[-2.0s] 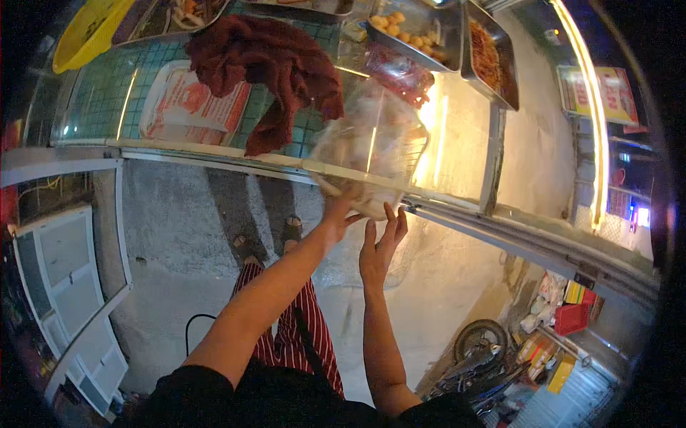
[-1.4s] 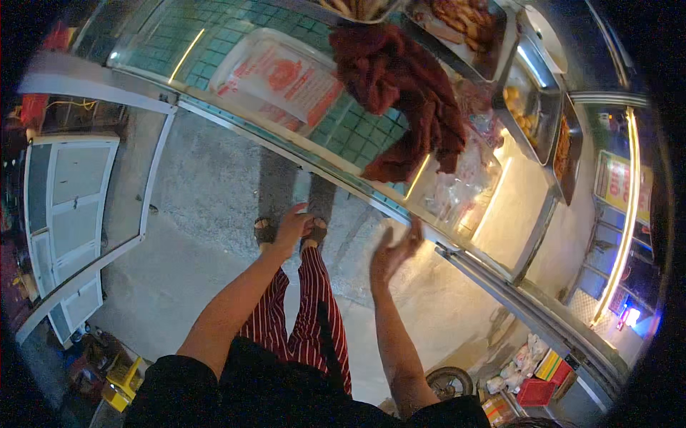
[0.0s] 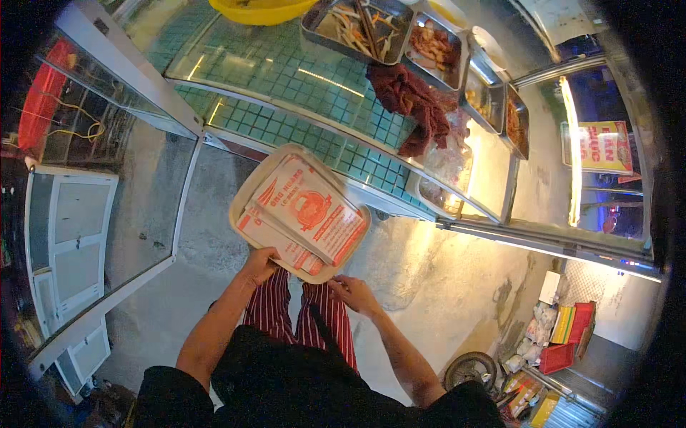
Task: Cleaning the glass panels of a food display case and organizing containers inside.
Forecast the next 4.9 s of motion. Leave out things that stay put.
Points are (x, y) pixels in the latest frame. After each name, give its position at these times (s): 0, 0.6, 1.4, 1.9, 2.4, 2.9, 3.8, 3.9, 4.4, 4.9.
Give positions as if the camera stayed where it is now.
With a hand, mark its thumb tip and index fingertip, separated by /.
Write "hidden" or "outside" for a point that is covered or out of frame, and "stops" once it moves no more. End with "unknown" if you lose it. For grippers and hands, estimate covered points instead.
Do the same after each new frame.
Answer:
beige perforated plastic tray: (300, 213) (370, 224) (414, 160) (414, 162) (418, 164) (421, 166) stops
stack of red-and-white printed paper bags: (303, 213) (363, 229) (437, 168) (418, 162) (410, 162) (408, 164) (414, 170) (416, 171) stops
left hand: (279, 252)/(282, 245) (329, 252)/(339, 240) (408, 166)/(402, 157) (410, 177)/(392, 145) (423, 184)/(393, 145) (424, 191)/(396, 150) (425, 188)/(410, 151) (427, 190)/(409, 150) (423, 189)/(398, 147) (436, 189)/(406, 144)
right hand: (337, 279)/(335, 274) (388, 246)/(425, 226) (483, 187)/(487, 167) (470, 178)/(478, 159) (458, 175)/(466, 167) (441, 179)/(460, 160) (451, 167)/(454, 159) (459, 166)/(458, 158) (474, 170)/(462, 164) (476, 171)/(460, 165)

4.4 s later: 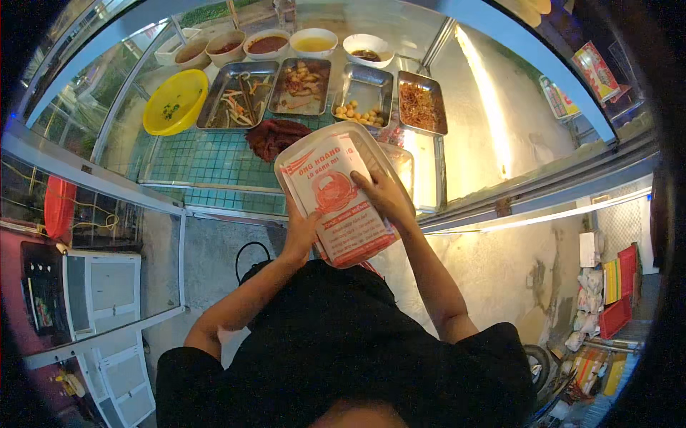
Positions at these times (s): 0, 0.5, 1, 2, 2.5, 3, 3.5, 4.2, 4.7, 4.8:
beige perforated plastic tray: (343, 193) (344, 192) (345, 192) (345, 193) (348, 197) (358, 206) (314, 213) (206, 209) (188, 166) (216, 177)
stack of red-and-white printed paper bags: (338, 198) (339, 200) (341, 200) (342, 201) (349, 194) (361, 189) (346, 183) (289, 201) (276, 247) (273, 251)
left hand: (321, 212)/(293, 184) (327, 208)/(294, 180) (324, 209)/(292, 180) (323, 204)/(295, 175) (297, 187)/(290, 175) (325, 226)/(315, 186) (275, 222)/(264, 184) (181, 238)/(173, 214) (176, 239)/(169, 223) (173, 249)/(162, 232)
right hand: (353, 177)/(360, 174) (357, 177)/(360, 176) (374, 168)/(366, 166) (357, 198)/(368, 169) (371, 198)/(369, 187) (377, 199)/(375, 187) (367, 208)/(371, 191) (332, 232)/(340, 201) (319, 267)/(333, 229) (315, 268)/(328, 235)

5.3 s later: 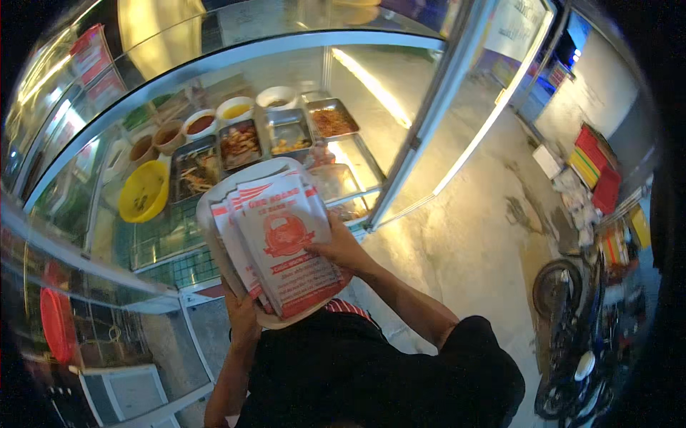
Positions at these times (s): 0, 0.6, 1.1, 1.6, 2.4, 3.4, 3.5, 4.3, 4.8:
beige perforated plastic tray: (273, 242) (317, 223) (345, 186) (338, 182) stops
stack of red-and-white printed paper bags: (281, 241) (318, 219) (344, 184) (338, 181) (329, 179) stops
dark red cleaning cloth: (239, 183) (239, 183) (239, 183) (239, 183) (251, 269) hidden hidden (183, 212) (184, 275)
left hand: (259, 286)/(236, 263) (289, 248)/(285, 233) (335, 210)/(314, 195) (338, 206)/(312, 198) (239, 304)/(231, 300) (202, 286)/(193, 292) (193, 296)/(188, 306) (204, 298)/(194, 305) (217, 306)/(214, 310)
right hand: (306, 246)/(313, 209) (360, 213)/(360, 205) (383, 188)/(387, 172) (359, 173)/(354, 157) (255, 255)/(260, 257) (259, 219)/(258, 207) (271, 216)/(270, 205) (177, 224)/(176, 213) (197, 283)/(191, 284)

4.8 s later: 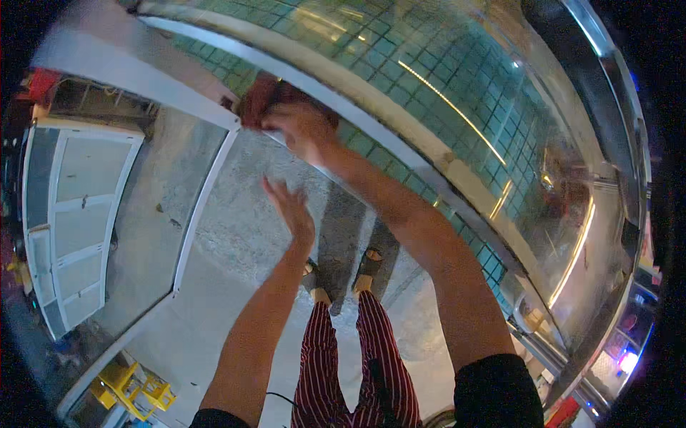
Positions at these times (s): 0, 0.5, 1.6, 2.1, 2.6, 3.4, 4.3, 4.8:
dark red cleaning cloth: (277, 105) (476, 238) (407, 207) (411, 172) (507, 177) (368, 110) (322, 125) (461, 218)
left hand: (276, 184)/(265, 177) (258, 178)/(255, 170) (274, 154)/(258, 128) (257, 139)/(239, 130) (260, 130)/(240, 131) (266, 137)/(246, 139) (255, 146)/(246, 146) (281, 218)/(277, 212)
right hand: (283, 130)/(271, 121) (494, 228)/(494, 225) (395, 236)/(396, 216) (403, 187)/(413, 156) (493, 162)/(502, 147) (359, 128)/(346, 106) (309, 159)/(302, 132) (434, 227)/(444, 219)

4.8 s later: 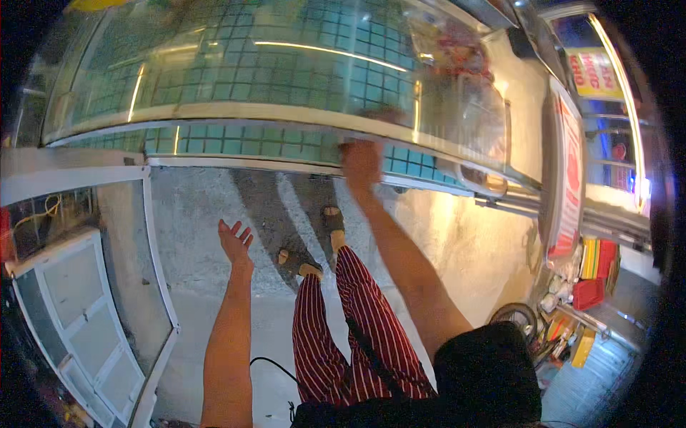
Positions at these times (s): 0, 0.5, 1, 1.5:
beige perforated plastic tray: (561, 177) (561, 177) (542, 170) (545, 199)
stack of red-and-white printed paper bags: (568, 174) (568, 174) (555, 171) (555, 204)
dark red cleaning cloth: (370, 137) (400, 162) (417, 259) hidden
left hand: (218, 224)/(216, 222) (257, 215)/(259, 209) (526, 239)/(517, 210) (467, 289)/(464, 266)
right hand: (342, 157)/(348, 146) (384, 186)/(387, 168) (419, 254)/(420, 251) (438, 264)/(432, 263)

